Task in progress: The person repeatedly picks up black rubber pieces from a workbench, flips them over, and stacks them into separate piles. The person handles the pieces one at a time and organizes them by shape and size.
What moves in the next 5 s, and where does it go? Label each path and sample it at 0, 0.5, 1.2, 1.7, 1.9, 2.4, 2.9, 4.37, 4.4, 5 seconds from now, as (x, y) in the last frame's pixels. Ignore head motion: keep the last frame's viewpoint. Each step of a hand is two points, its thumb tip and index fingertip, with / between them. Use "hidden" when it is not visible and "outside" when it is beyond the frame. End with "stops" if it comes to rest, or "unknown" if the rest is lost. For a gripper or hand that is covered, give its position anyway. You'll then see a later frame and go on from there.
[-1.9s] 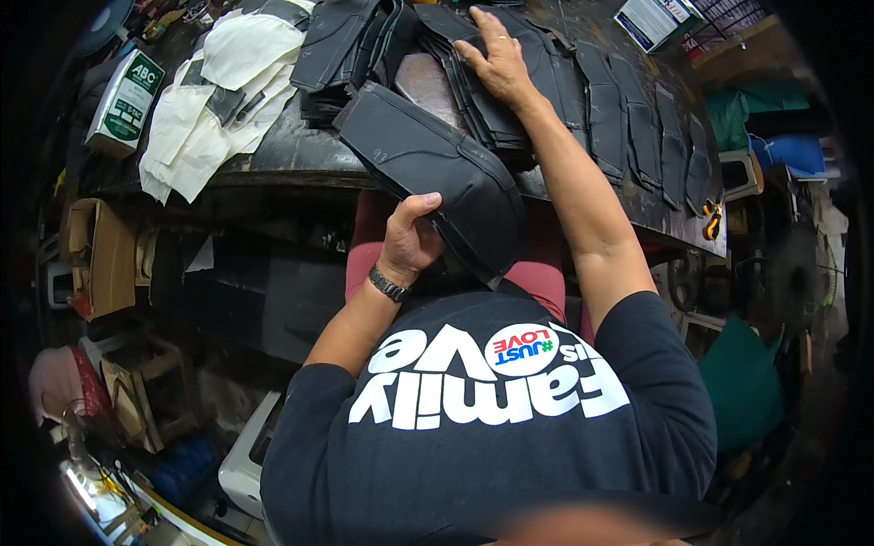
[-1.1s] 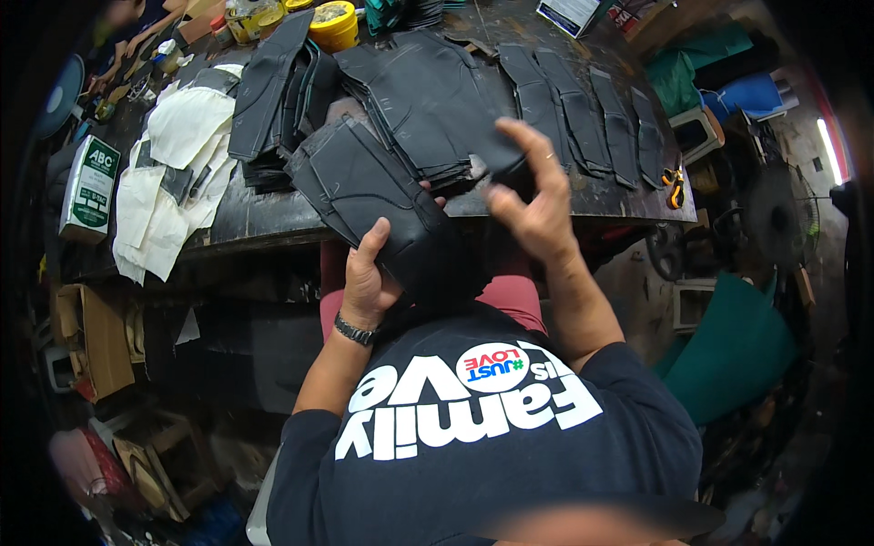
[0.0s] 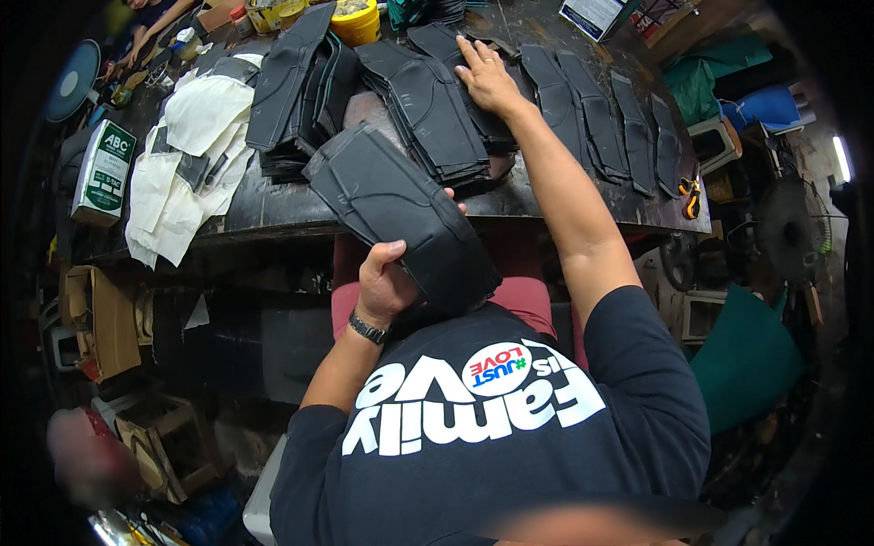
black rubber piece: (407, 216) (414, 179) (495, 146) (554, 107) (554, 104) (613, 81) (598, 117) stops
black rubber piece: hidden (345, 188) (413, 208) (430, 214) (432, 214) (431, 218) hidden (441, 168) (455, 144) (550, 95)
left hand: (399, 244)/(432, 189) (405, 220)/(414, 192) (421, 220)/(439, 196) (433, 236)/(460, 202) (430, 235)/(459, 201) (426, 231)/(455, 202) unknown
right hand: (456, 69)/(461, 37) (420, 262)/(429, 170) (512, 220)/(523, 136) (534, 99)/(555, 70) (541, 94)/(559, 72) (616, 81)/(615, 72) (583, 107)/(587, 80) (481, 246)/(494, 160) (491, 232)/(510, 147) (529, 96)/(564, 65)

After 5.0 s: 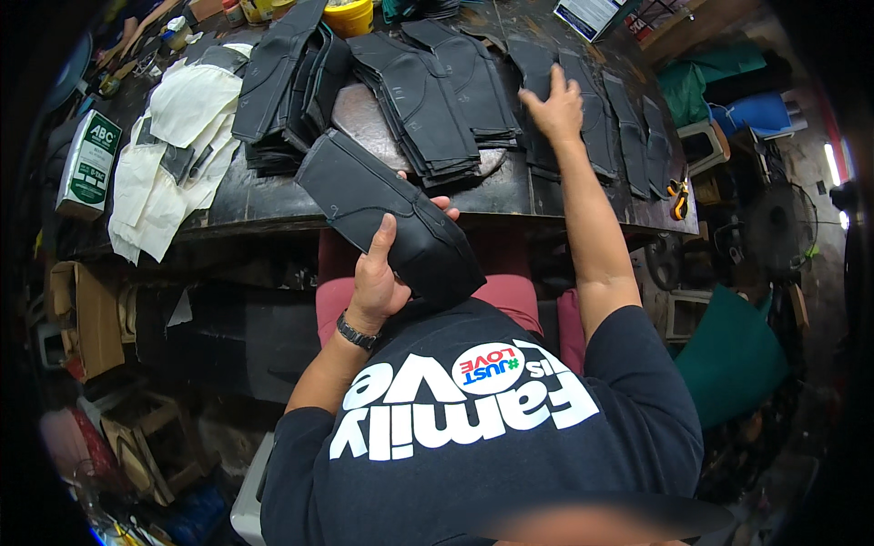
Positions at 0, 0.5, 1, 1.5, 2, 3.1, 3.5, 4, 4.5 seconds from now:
black rubber piece: (542, 93) (487, 57) (465, 74) stops
black rubber piece: (389, 218) (396, 216) (389, 205) (476, 129) (551, 93) (542, 104) stops
left hand: (387, 211)/(405, 174) (391, 207)/(413, 174) (363, 204)/(411, 174) (376, 164)/(371, 129) (401, 176)/(397, 149) (397, 177)/(392, 148) (392, 177)/(387, 149) (389, 178)/(385, 150) (398, 211)/(401, 193)
right hand: (520, 93)/(557, 64) (482, 66)/(506, 29) (447, 121)/(467, 62) (514, 178)/(531, 133) (568, 71)/(581, 63) (445, 74)/(482, 42) (608, 120)/(625, 111) (611, 153)/(628, 146) (614, 154)/(630, 146)

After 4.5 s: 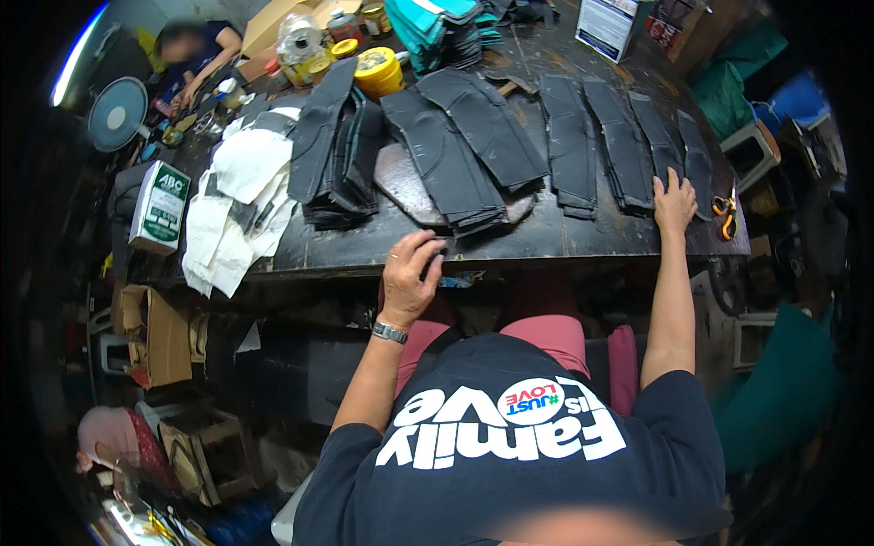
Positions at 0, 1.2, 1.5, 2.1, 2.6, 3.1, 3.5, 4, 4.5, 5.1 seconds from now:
black rubber piece: hidden hidden hidden hidden (338, 198) (375, 213) (365, 219) (382, 212) (689, 133) (693, 158)
left hand: (440, 259)/(441, 242) (288, 179)/(285, 168) (335, 269)/(323, 236) (366, 356)/(354, 303) (372, 252)/(378, 223) (369, 241)/(396, 214) (379, 252)/(402, 219) (384, 262)/(400, 250) (354, 307)/(409, 237) (355, 283)/(424, 234)
right hand: (656, 179)/(672, 168) (338, 168)/(378, 111) (347, 167)/(373, 108) (377, 124)/(386, 79) (424, 247)/(385, 195) (395, 255)/(399, 192) (407, 275)/(395, 210) (412, 274)/(412, 203) (677, 145)/(707, 126) (659, 144)/(679, 131)

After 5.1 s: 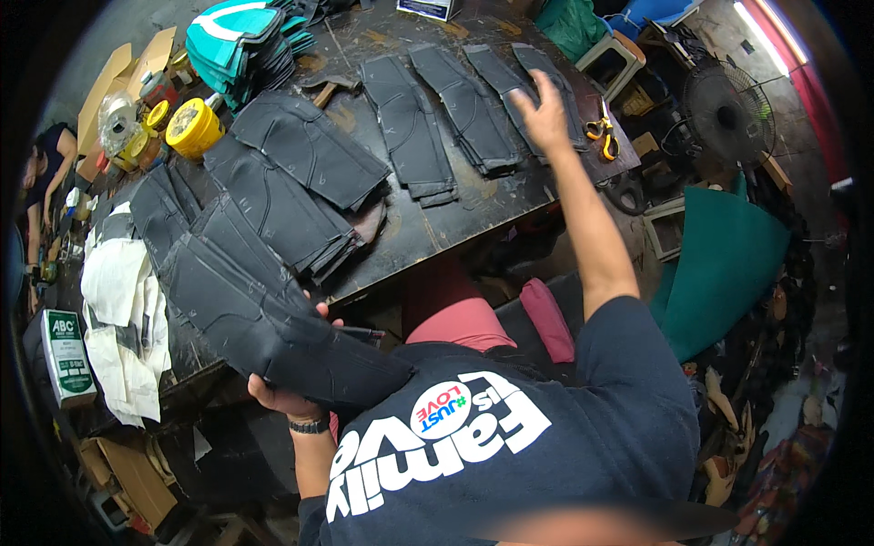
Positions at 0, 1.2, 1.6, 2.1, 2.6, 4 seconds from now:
black rubber piece: (273, 325) (315, 226) (454, 105) stops
black rubber piece: hidden (250, 341) (267, 357) (265, 336) (246, 316) (386, 128)
black rubber piece: hidden hidden hidden hidden (240, 375) (250, 358)
left hand: (245, 379)/(287, 293) (275, 381)/(293, 328) (245, 402)/(262, 301) (267, 387)/(293, 297) (299, 352)/(316, 310) (289, 346)/(317, 307)
right hand: (510, 90)/(530, 70) (389, 305)/(375, 211) (464, 116)/(478, 90) (396, 110)/(415, 80) (332, 379)/(294, 306) (375, 277)/(359, 235)

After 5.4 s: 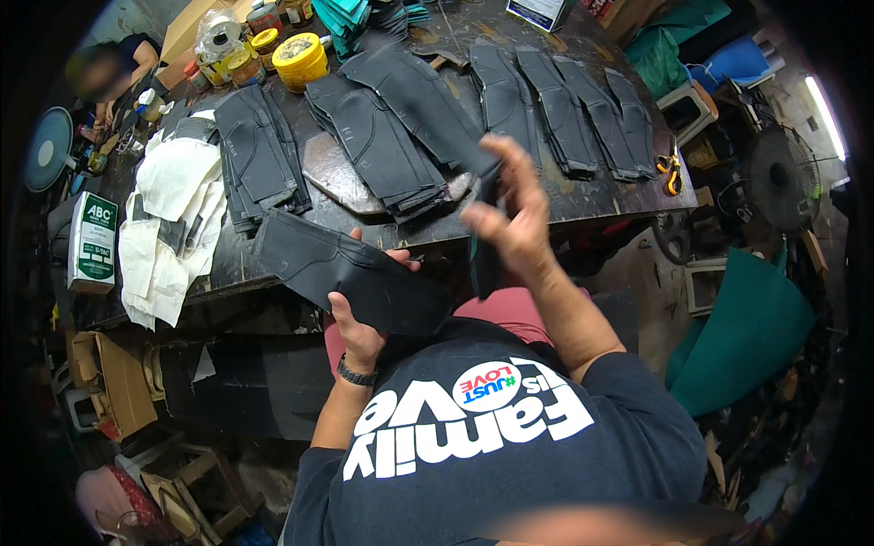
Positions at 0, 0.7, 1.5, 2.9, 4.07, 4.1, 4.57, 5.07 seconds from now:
black rubber piece: (444, 136) (557, 110) stops
black rubber piece: (352, 273) (365, 257) (363, 260) (591, 98) (596, 112) stops
black rubber piece: (259, 153) (259, 153) (259, 153) (259, 153) (284, 247) (289, 249) (322, 274) (334, 225)
left hand: (323, 296)/(361, 233) (351, 277)/(425, 252) (396, 313)/(410, 252) (257, 152)/(216, 149) (331, 272)/(314, 247) (337, 274)/(320, 249) (290, 277)/(340, 228) (332, 272)/(360, 239)
right hand: (465, 219)/(484, 148) (492, 85)/(514, 60) (408, 323)/(404, 230) (586, 103)/(607, 89) (570, 89)/(576, 73) (556, 92)/(554, 75) (365, 271)/(352, 232) (368, 301)/(376, 210)

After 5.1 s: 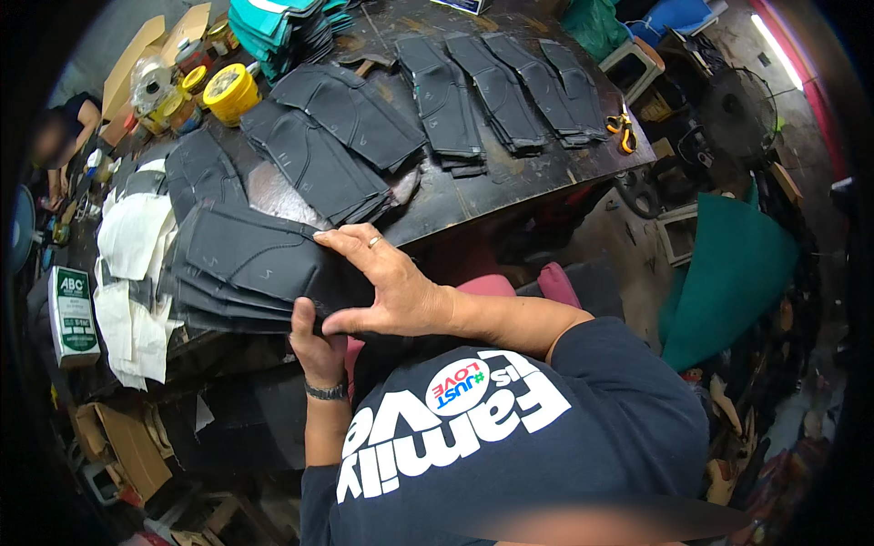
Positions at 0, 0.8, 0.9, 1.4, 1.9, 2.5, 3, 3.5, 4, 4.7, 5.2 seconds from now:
black rubber piece: (280, 259) (574, 77) (572, 77) (569, 83) stops
black rubber piece: hidden (328, 279) (328, 280) (317, 276) (285, 281) (280, 158) (300, 142) (300, 162) stops
black rubber piece: hidden hidden hidden hidden hidden (273, 326) (275, 329) (285, 317) (293, 256) (482, 72) (462, 116)
black rubber piece: hidden hidden hidden hidden hidden hidden hidden (258, 315) (299, 307) (323, 296) (305, 290)
left hand: (295, 301)/(317, 262) (289, 316)/(309, 272) (288, 317)/(309, 273) (313, 304)/(328, 262) (325, 307)/(335, 263) (305, 319)/(303, 256) (288, 318)/(318, 255) (299, 307)/(319, 270) (292, 323)/(318, 266) (279, 312)/(336, 255) (288, 302)/(340, 249)
right hand: (334, 323)/(322, 232) (564, 74)/(588, 60) (563, 75)/(586, 63) (459, 179)/(451, 139) (371, 341)/(344, 248) (309, 185)/(309, 114) (300, 175)/(309, 112) (327, 281)/(309, 204) (378, 282)/(358, 201) (477, 76)/(495, 54) (373, 328)/(340, 270)

